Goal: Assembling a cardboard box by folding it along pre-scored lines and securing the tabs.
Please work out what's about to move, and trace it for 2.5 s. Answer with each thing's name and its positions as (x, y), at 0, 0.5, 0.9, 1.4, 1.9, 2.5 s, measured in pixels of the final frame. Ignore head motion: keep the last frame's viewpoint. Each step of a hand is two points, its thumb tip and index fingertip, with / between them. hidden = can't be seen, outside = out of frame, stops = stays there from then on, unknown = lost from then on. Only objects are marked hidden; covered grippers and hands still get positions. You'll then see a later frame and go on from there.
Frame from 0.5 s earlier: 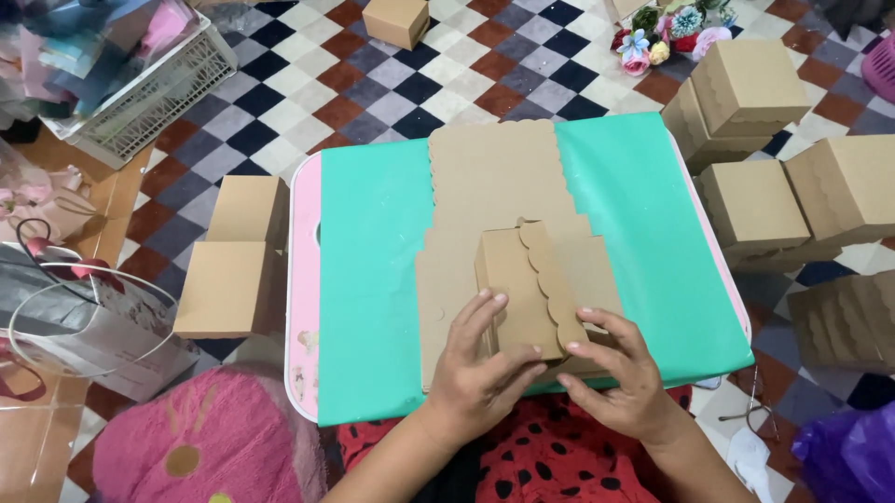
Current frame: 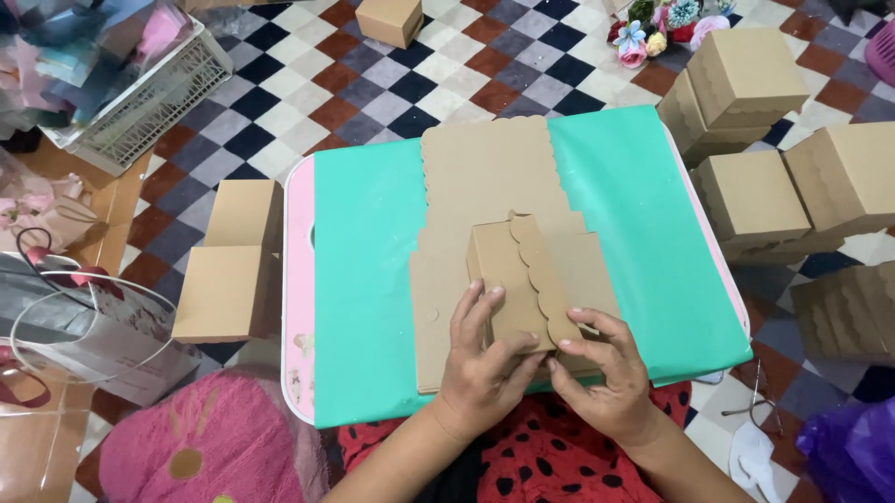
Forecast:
brown cardboard box with scalloped flap: (522, 288) (511, 300) (519, 298) (505, 313) stops
left hand: (537, 350)/(531, 342) (557, 449)/(504, 355) (435, 334)/(395, 273) (453, 311)/(433, 259) (466, 310)/(446, 265) (490, 376)/(492, 323)
right hand: (555, 360)/(564, 343) (537, 382)/(595, 353) (556, 379)/(559, 394) (601, 349)/(585, 259) (530, 338)/(564, 263) (520, 369)/(518, 325)

